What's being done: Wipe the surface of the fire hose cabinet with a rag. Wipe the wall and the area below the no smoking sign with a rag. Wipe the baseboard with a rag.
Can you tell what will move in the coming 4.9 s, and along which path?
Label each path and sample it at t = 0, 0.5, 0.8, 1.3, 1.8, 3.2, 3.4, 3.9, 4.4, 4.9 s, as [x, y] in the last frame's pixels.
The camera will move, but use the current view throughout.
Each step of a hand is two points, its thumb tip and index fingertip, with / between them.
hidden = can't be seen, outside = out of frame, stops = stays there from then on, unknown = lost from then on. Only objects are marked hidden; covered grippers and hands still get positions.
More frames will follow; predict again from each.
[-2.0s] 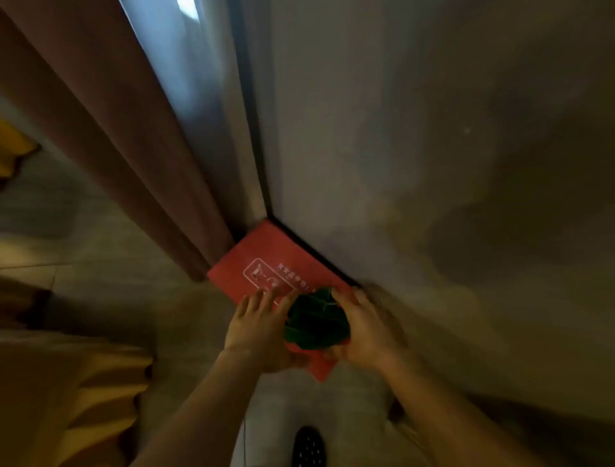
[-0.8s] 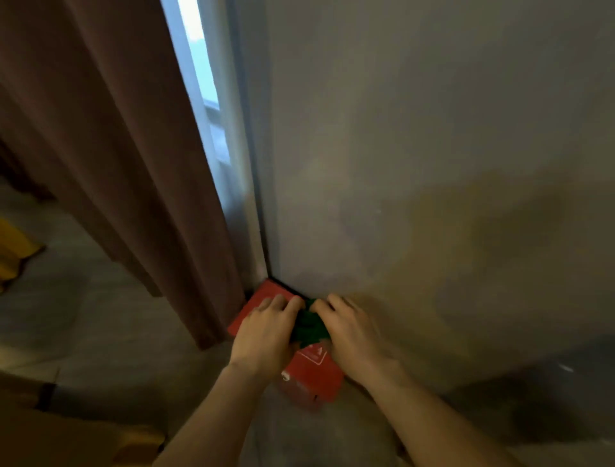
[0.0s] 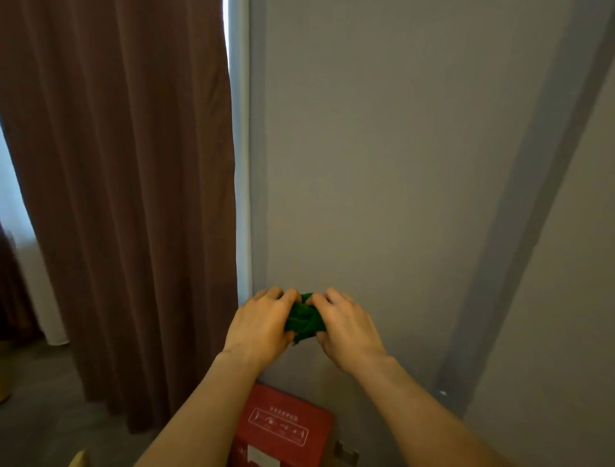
green rag: [305, 319] [456, 319] outside outside outside outside outside outside outside outside
left hand: [298, 330]/[298, 301] [447, 326]/[447, 291] outside outside outside outside outside outside outside outside
right hand: [321, 330]/[311, 302] [479, 335]/[465, 295] outside outside outside outside outside outside outside outside

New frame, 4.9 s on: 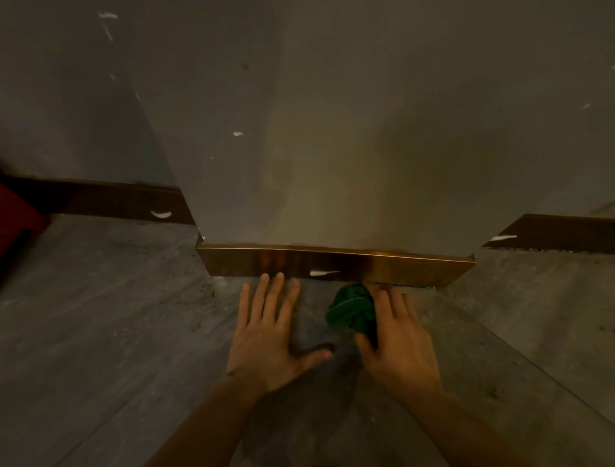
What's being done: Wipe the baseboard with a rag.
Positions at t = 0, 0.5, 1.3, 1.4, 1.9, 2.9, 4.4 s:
green rag: [353, 310] [312, 291] [346, 291] [358, 291] [414, 298] [343, 329] outside
left hand: [331, 351]/[297, 280] [325, 356]/[289, 292] [325, 354]/[289, 291] [324, 354]/[289, 290] [327, 354]/[292, 289] [341, 353]/[343, 290] [570, 230]/[574, 173]
right hand: [351, 335]/[366, 286] [331, 336]/[308, 289] [365, 296]/[360, 286] [381, 301]/[376, 290] [440, 325]/[421, 293] [336, 350]/[345, 293] outside

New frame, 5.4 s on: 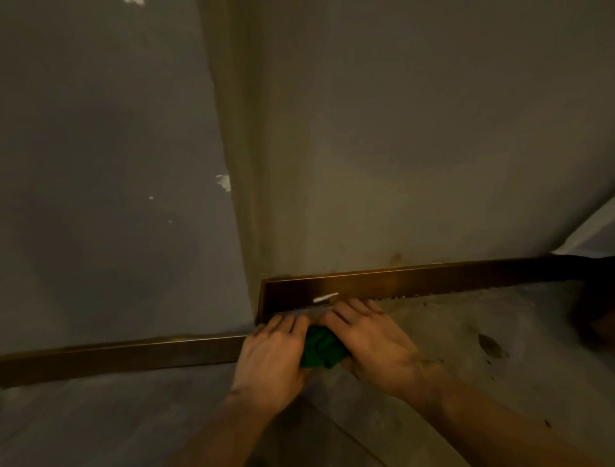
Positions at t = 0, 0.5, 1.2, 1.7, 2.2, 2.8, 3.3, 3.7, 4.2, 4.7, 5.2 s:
green rag: [323, 348] [333, 344] [341, 335] [353, 319] [322, 311] [330, 307] [349, 304] [364, 303] [396, 302] [436, 298] [467, 310]
left hand: [310, 358]/[313, 316] [324, 350]/[322, 315] [346, 340]/[325, 302] [357, 362]/[309, 312] [352, 362]/[307, 327] [353, 363]/[307, 323] [351, 362]/[306, 316] [351, 362]/[307, 317] [352, 363]/[307, 316] [351, 364]/[307, 316] [353, 356]/[311, 309]
right hand: [341, 356]/[317, 320] [349, 349]/[326, 315] [352, 345]/[335, 313] [368, 327]/[353, 292] [319, 319]/[306, 304] [328, 315]/[315, 301] [348, 313]/[334, 297] [369, 315]/[352, 298] [398, 316]/[376, 297] [438, 323]/[419, 305] [450, 330]/[432, 293]

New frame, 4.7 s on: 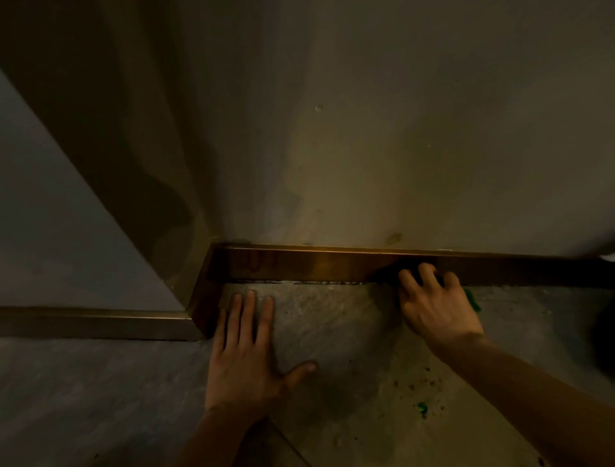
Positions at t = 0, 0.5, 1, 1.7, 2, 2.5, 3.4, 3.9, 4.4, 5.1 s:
green rag: [437, 293] [476, 319] [349, 356] [268, 378] [236, 382] outside outside outside outside outside
left hand: [314, 364]/[269, 295] [316, 359]/[275, 288] [359, 408]/[344, 285] [258, 389]/[267, 330] [224, 391]/[232, 332] outside outside outside outside outside
right hand: [434, 324]/[414, 297] [449, 339]/[434, 288] [348, 344]/[355, 291] [265, 391]/[265, 335] [236, 393]/[239, 343] outside outside outside outside outside

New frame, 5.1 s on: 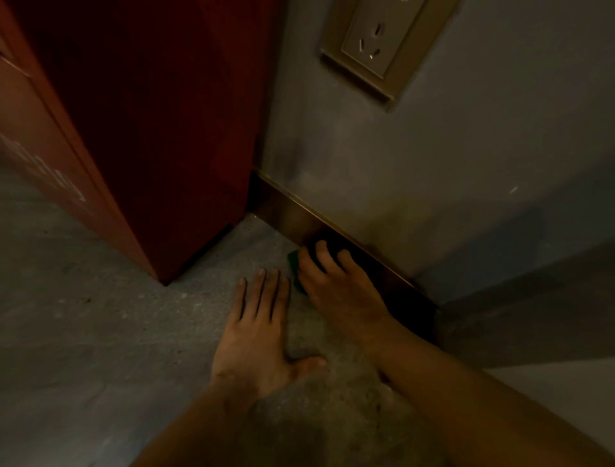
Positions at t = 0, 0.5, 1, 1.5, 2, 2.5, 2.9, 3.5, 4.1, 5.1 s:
green rag: [306, 270] [310, 271] [322, 279] [343, 296] [371, 307] [347, 328] [321, 346] [315, 404] outside outside
left hand: [327, 358]/[285, 282] [325, 360]/[286, 282] [325, 359]/[286, 279] [325, 360]/[286, 279] [326, 360]/[286, 279] [326, 361]/[285, 279] [319, 399]/[291, 296] outside/[331, 332] outside outside
right hand: [321, 281]/[310, 263] [321, 290]/[310, 272] [334, 292]/[324, 274] [351, 307]/[346, 294] [372, 320]/[370, 311] [357, 328]/[356, 318] [329, 356]/[330, 329] [332, 436]/[332, 347] outside outside

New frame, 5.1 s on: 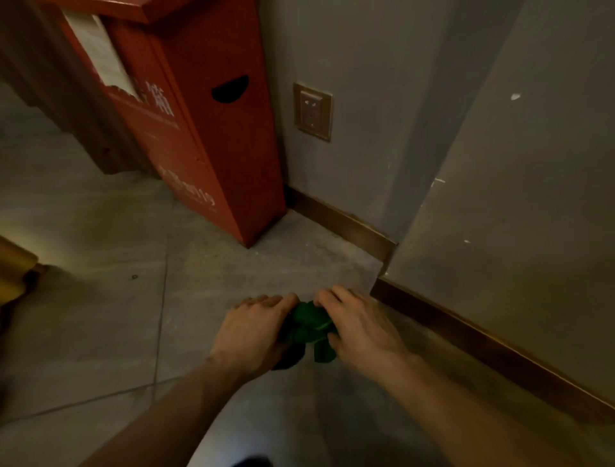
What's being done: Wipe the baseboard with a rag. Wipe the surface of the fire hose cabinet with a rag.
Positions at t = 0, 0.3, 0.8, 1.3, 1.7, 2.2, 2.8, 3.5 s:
green rag: [306, 330] [294, 336] hidden hidden hidden hidden outside outside
left hand: [303, 336]/[296, 316] [282, 353]/[275, 314] unknown
right hand: [327, 328]/[314, 305] [332, 336]/[308, 293] unknown

